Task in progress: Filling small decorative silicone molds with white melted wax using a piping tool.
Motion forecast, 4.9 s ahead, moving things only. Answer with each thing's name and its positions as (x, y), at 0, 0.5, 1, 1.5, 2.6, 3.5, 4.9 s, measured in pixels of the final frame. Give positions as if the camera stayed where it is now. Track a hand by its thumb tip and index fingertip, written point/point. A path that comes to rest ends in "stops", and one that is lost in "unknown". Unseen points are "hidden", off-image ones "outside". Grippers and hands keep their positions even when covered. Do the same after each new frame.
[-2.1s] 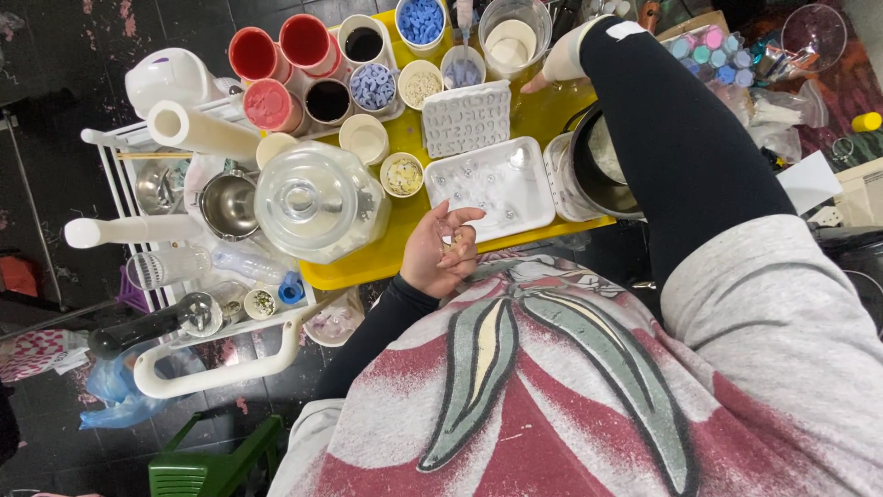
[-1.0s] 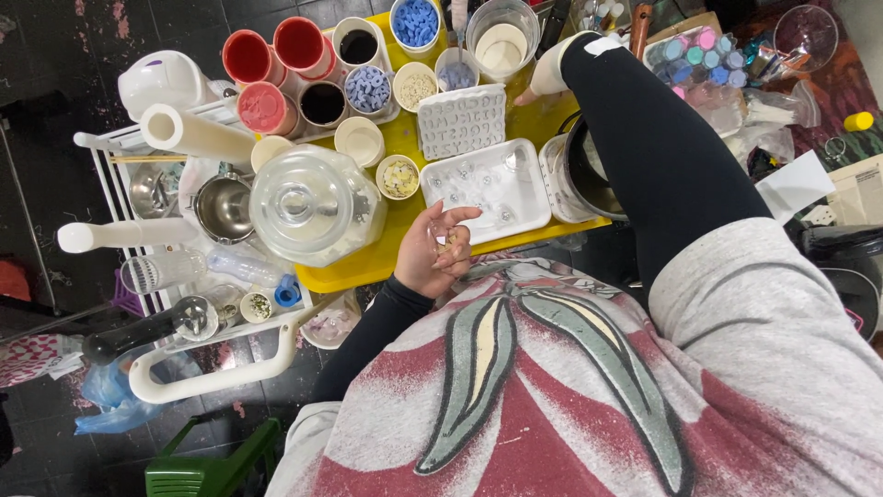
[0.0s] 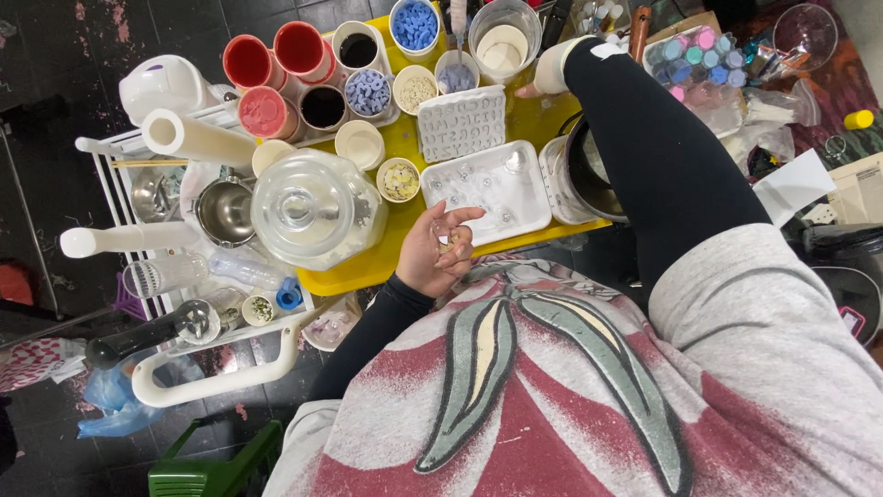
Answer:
left hand: (441, 203)/(477, 214) (443, 201)/(482, 213) (442, 203)/(480, 215) (441, 204)/(480, 215) (443, 204)/(482, 217) (431, 203)/(465, 215) (452, 217)/(467, 237)
right hand: (517, 95)/(549, 80) (514, 94)/(541, 83) (523, 92)/(552, 96) (527, 101)/(552, 98) (530, 98)/(545, 91) (527, 103)/(522, 95) (510, 219)/(491, 205)

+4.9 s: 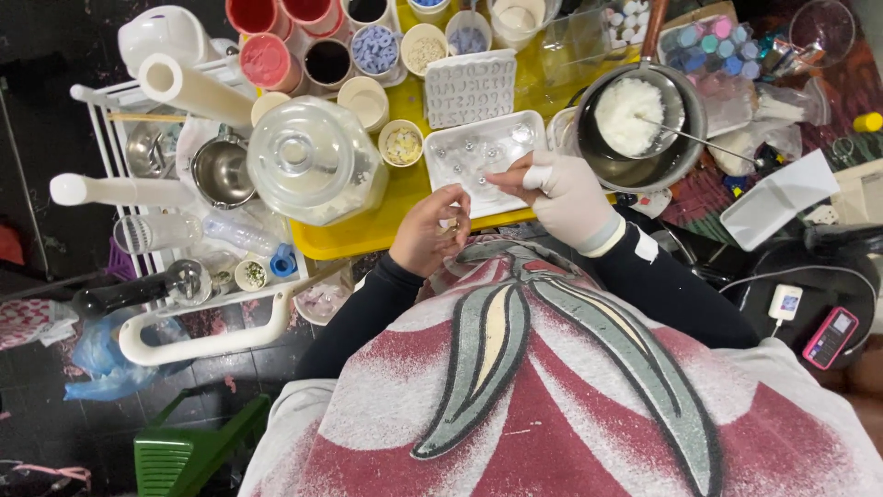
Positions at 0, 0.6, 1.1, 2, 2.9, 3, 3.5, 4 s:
small metal wick tabs: (444, 235) hidden hidden hidden (471, 216) (470, 216) (473, 227) (473, 227)
short white candle wick: (483, 179) (505, 202) (500, 200) (501, 198) hidden hidden hidden hidden
left hand: (451, 185)/(465, 208) (493, 196)/(500, 217) (487, 195)/(497, 210) (487, 193)/(498, 213) (457, 160)/(492, 197) (457, 162)/(493, 200) (450, 164)/(493, 214) (450, 165)/(490, 215)
right hand: (510, 190)/(492, 174) (508, 229)/(515, 188) (506, 205)/(516, 193) (502, 210)/(514, 192) (488, 219)/(493, 215) (486, 218)/(493, 215) (491, 233)/(484, 226) (489, 236)/(488, 228)

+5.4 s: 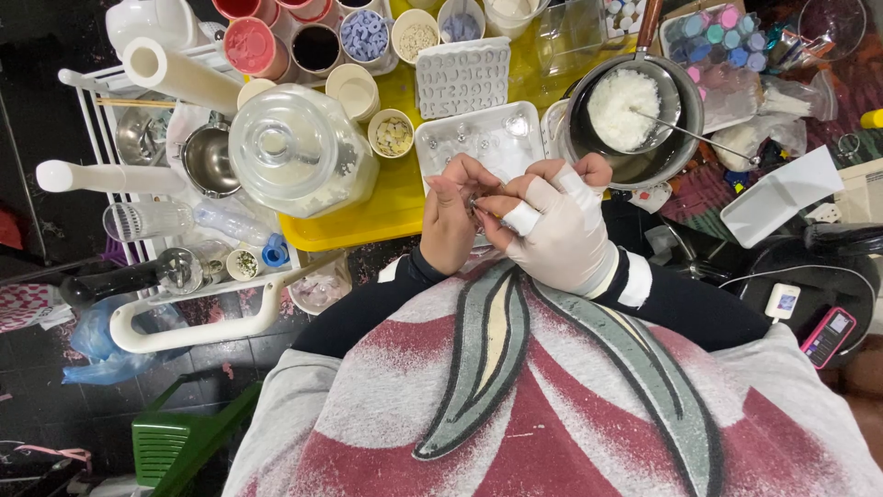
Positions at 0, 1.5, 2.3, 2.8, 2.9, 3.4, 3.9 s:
left hand: (431, 180)/(489, 185) (436, 166)/(495, 175) (433, 160)/(501, 153) (452, 194)/(448, 192) (449, 198)/(447, 198) (456, 191)/(452, 191) (445, 195)/(440, 194)
right hand: (489, 220)/(485, 204) (487, 228)/(501, 206) (478, 236)/(479, 175) (512, 214)/(500, 174) (511, 201)/(502, 171) (509, 174)/(499, 147) (515, 139)/(514, 123)

